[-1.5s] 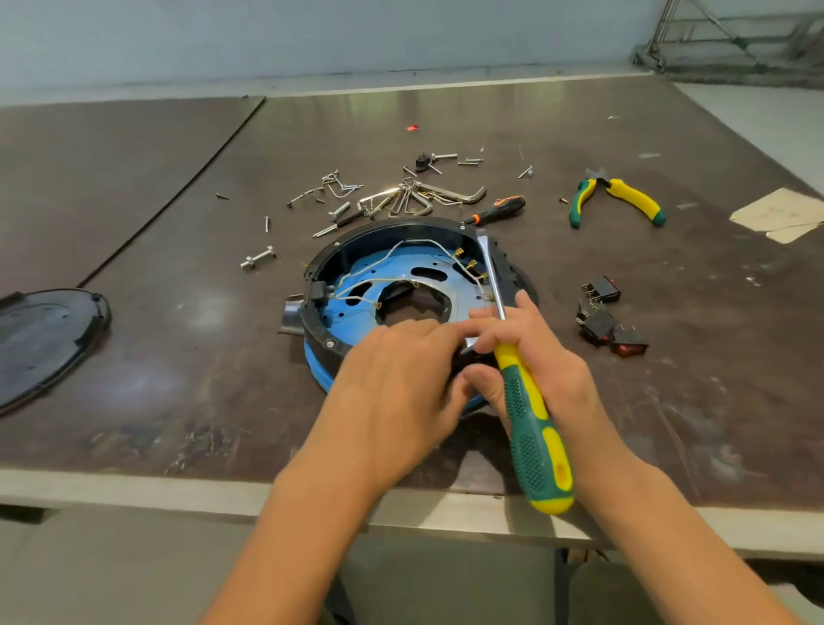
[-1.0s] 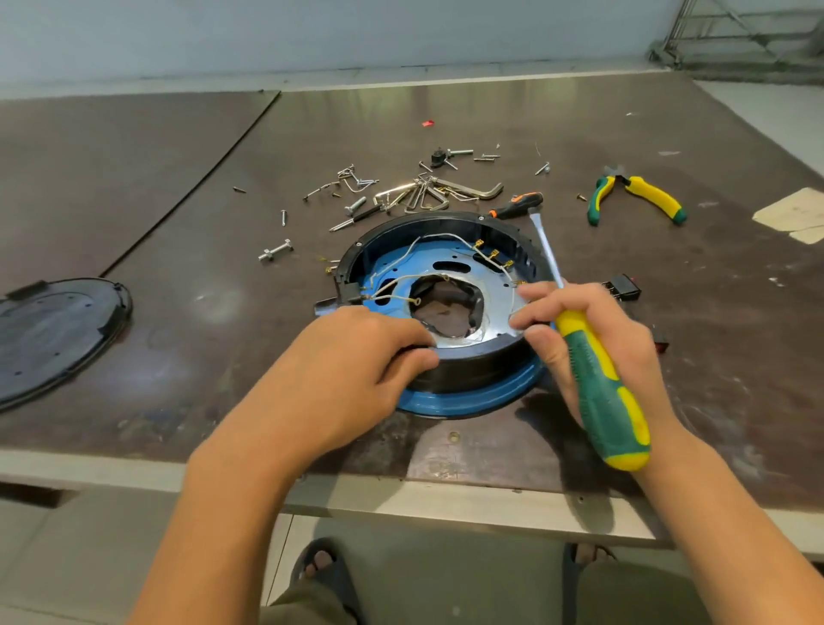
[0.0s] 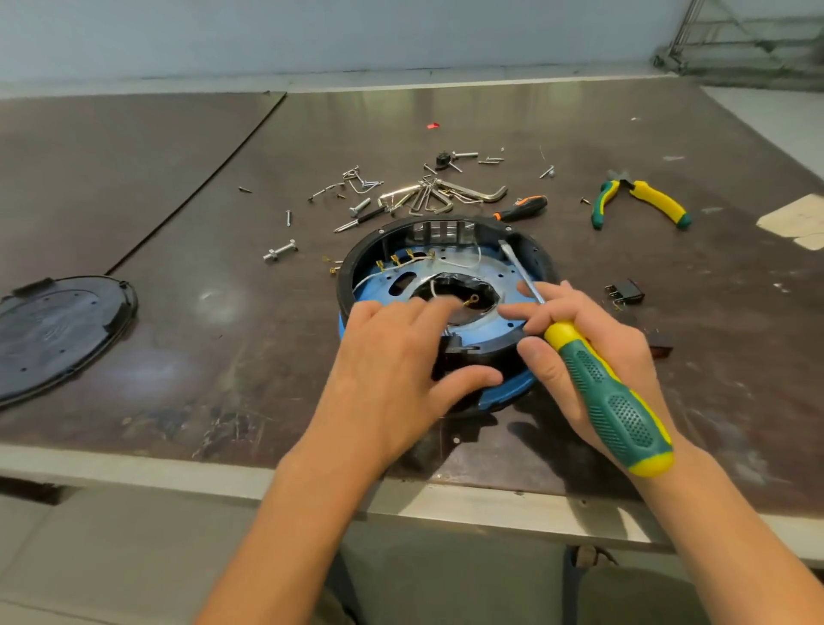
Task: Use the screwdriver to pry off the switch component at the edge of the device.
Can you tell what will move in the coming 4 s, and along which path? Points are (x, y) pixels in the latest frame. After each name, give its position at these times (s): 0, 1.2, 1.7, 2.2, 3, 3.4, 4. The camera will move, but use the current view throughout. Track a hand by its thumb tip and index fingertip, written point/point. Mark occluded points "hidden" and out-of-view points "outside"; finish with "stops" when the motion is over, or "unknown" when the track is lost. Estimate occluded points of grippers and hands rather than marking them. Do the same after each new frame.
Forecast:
round blue and black appliance base: (448, 312) (441, 299) stops
green and yellow screwdriver: (592, 376) (714, 415) (640, 466) (578, 509) (562, 471) (565, 468) (569, 463)
left hand: (503, 366)/(464, 305) (447, 340)/(450, 320) (449, 345)/(451, 329) (453, 336)/(450, 331) (450, 338)/(451, 325) stops
right hand: (522, 336)/(524, 329) (597, 347)/(558, 372) unknown

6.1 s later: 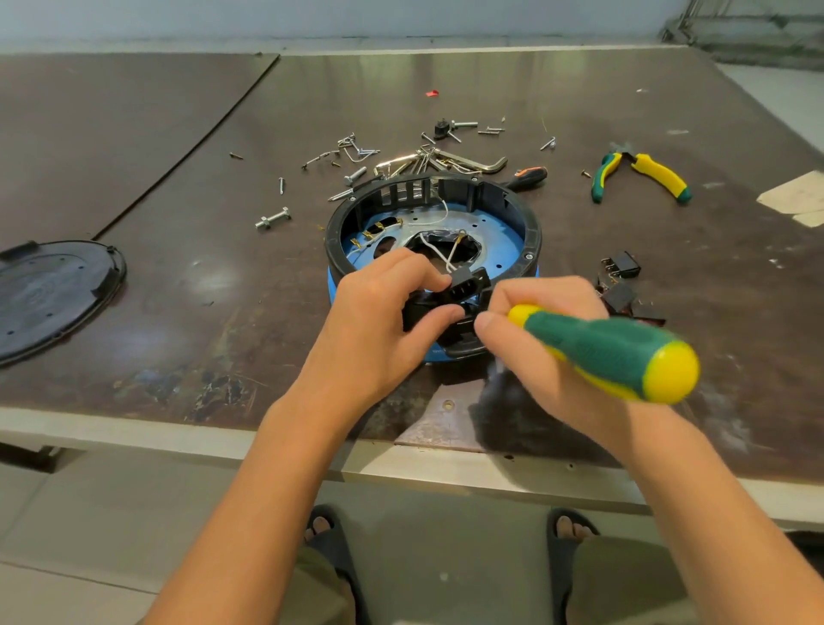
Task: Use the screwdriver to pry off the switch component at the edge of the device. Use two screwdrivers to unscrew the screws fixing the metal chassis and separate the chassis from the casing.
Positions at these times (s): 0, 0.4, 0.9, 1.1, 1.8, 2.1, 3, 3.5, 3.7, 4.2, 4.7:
round blue and black appliance base: (434, 264) (433, 265) (433, 264) (435, 263) (438, 248) (437, 252) (438, 248) (470, 177) (466, 194) (448, 188) (411, 232)
green and yellow screwdriver: hidden (590, 387) (666, 267) (690, 291) (663, 306) (711, 276) (629, 297) (617, 290) (573, 316) (524, 341) (534, 327)
black switch component with white wires: (463, 282) (465, 282) (469, 276) (464, 263) (532, 280) (608, 270) (641, 276) (657, 279) stops
left hand: (454, 306)/(438, 283) (450, 302)/(440, 281) (459, 295)/(449, 273) (448, 279)/(452, 257) (491, 303)/(501, 275) (488, 323)/(490, 280) (463, 302)/(473, 256) (353, 169)/(399, 166) (465, 247)/(415, 172) (338, 242)/(307, 135) (317, 270)/(288, 197)

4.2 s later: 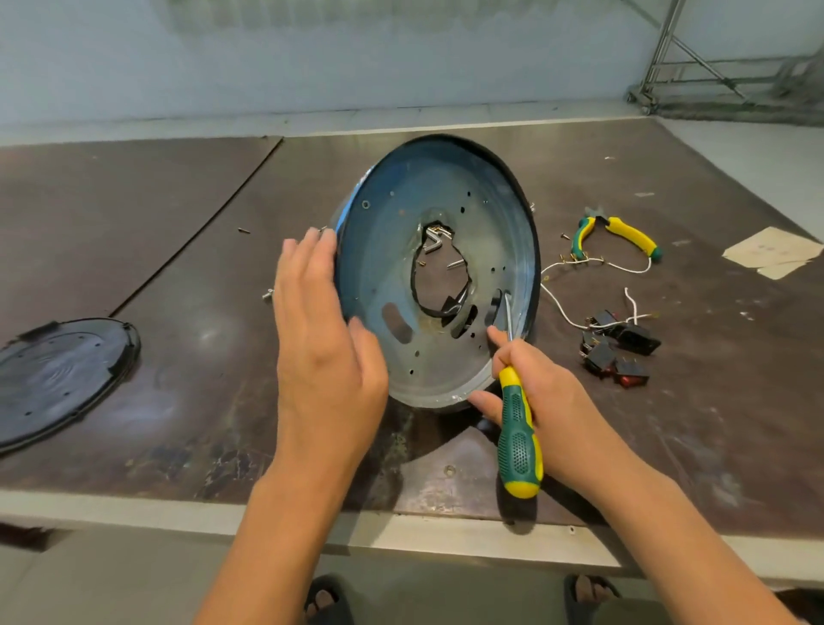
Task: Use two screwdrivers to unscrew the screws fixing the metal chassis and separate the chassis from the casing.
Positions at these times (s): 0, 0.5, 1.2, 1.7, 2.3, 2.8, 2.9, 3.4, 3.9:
round blue and black appliance base: (438, 273) (407, 308) (404, 324) (394, 331) (387, 330) (389, 335) (391, 337) (372, 369) (379, 365)
green and yellow screwdriver: (515, 410) (523, 396) (540, 382) (519, 377) stops
black and orange screwdriver: (507, 247) (507, 247) (507, 247) (507, 247) (494, 250) (521, 269) (522, 261) (617, 241) (467, 335)
left hand: (342, 324)/(315, 239) (322, 346)/(296, 281) (420, 340)/(423, 312) (455, 388)/(450, 361) (417, 356)/(440, 344) (379, 368)/(415, 344) (381, 369)/(415, 350) (408, 382)/(397, 366) (449, 469)/(422, 380)
right hand: (471, 401)/(499, 386) (476, 386)/(501, 363) (543, 378)/(528, 352) (548, 360)/(541, 322) (512, 261)/(497, 236) (524, 276)/(525, 258) (528, 268)/(529, 247) (640, 213)/(642, 190) (467, 326)/(464, 286)

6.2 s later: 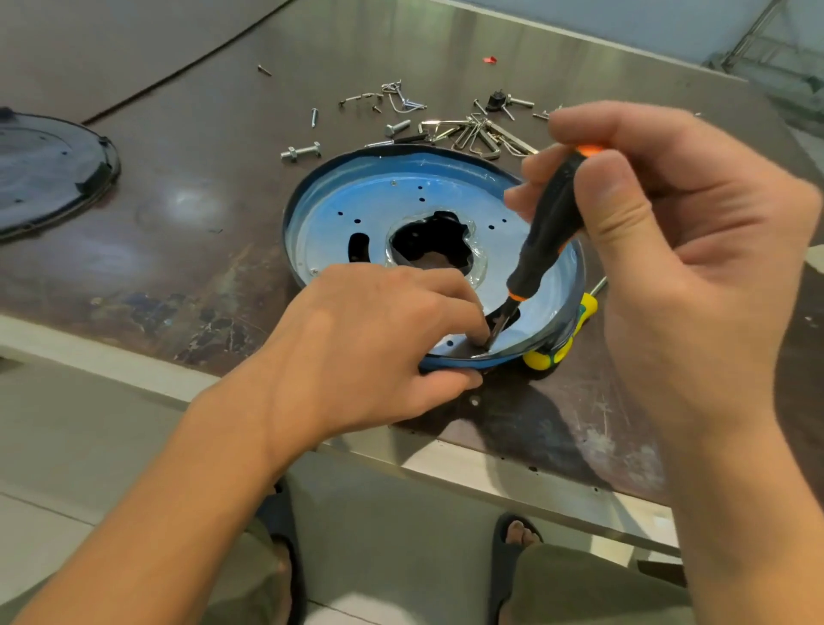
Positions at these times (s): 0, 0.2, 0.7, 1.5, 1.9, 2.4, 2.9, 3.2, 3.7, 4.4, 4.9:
round blue and black appliance base: hidden (432, 256) (430, 256) (433, 256) (435, 256) (433, 257) (434, 257) (436, 255) (436, 256) (440, 251) (451, 250)
green and yellow screwdriver: (573, 325) (573, 325) (573, 325) (573, 325) (573, 325) (573, 325) (573, 325) (573, 325) (573, 325) (573, 325) (574, 346)
black and orange screwdriver: hidden (545, 239) (539, 240) (554, 231) (555, 232) (551, 236) (554, 224) (557, 226) (553, 220) (650, 251) (615, 305)

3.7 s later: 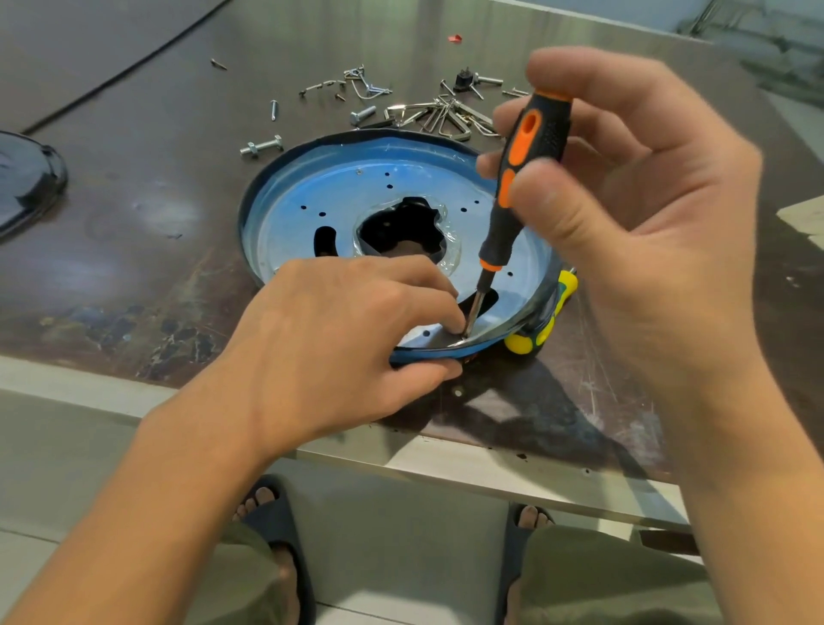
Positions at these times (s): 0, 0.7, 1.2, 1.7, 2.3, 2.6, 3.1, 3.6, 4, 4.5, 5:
green and yellow screwdriver: (555, 303) (555, 303) (560, 325) (567, 229) (283, 87) (277, 119) (324, 154) (299, 139) (310, 150) (308, 142) (311, 150)
black and orange screwdriver: (516, 193) (627, 222) (596, 280) (641, 212) (640, 134) (681, 157) (587, 200) (573, 208) (571, 212) stops
left hand: (469, 360)/(466, 336) (479, 356)/(476, 327) (461, 293)/(464, 282) (512, 304)/(508, 187) (276, 68)/(296, 33) (256, 88)/(278, 65) (329, 134)/(310, 110) (302, 116)/(282, 70) (317, 129)/(299, 97) (314, 117)/(288, 71) (313, 125)/(286, 69)
right hand: (516, 172)/(544, 73) (594, 224)/(573, 197) (588, 301)/(564, 292) (605, 231)/(557, 194) (556, 136)/(549, 92) (724, 35)/(773, 9) (595, 121)/(633, 92) (575, 132)/(602, 102) (572, 137)/(598, 109) (568, 147)/(601, 117) (571, 150)/(579, 115)

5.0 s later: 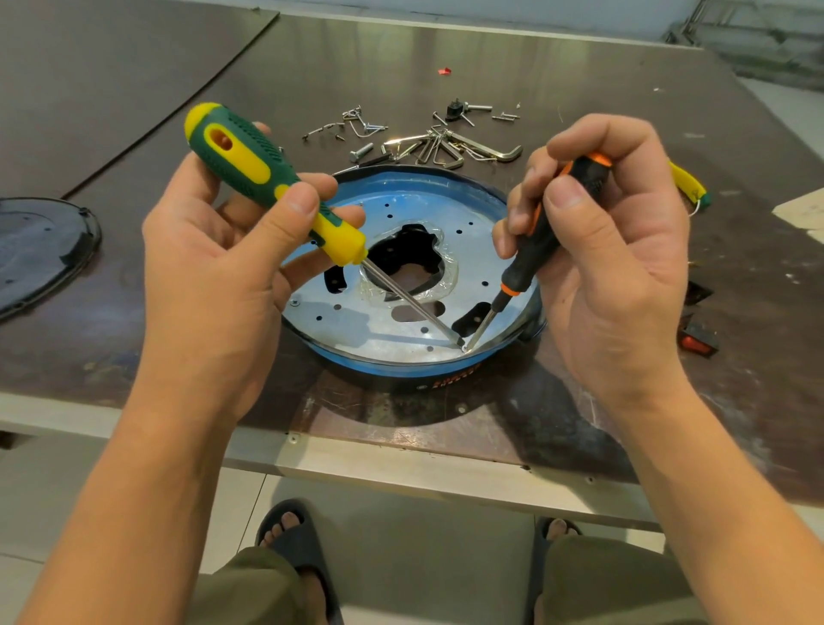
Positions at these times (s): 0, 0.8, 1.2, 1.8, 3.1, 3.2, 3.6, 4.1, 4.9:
green and yellow screwdriver: (306, 213) (307, 227) (307, 230) (308, 243) (310, 256) stops
black and orange screwdriver: (538, 245) (520, 224) (519, 230) (525, 228) (516, 231) (522, 233) (522, 231) (515, 235) (505, 233)
left hand: (309, 188)/(283, 143) (300, 195)/(290, 194) (302, 198)/(231, 141) (312, 222)/(235, 170) (310, 224)/(238, 197) (310, 224)/(238, 197) (316, 226)/(238, 199) stops
right hand: (536, 188)/(537, 160) (544, 179)/(527, 124) (508, 182)/(520, 127) (552, 187)/(539, 142) (537, 156)/(521, 138) (538, 153)/(541, 132) (543, 162)/(553, 136) (520, 170)/(536, 132) (530, 185)/(523, 125)

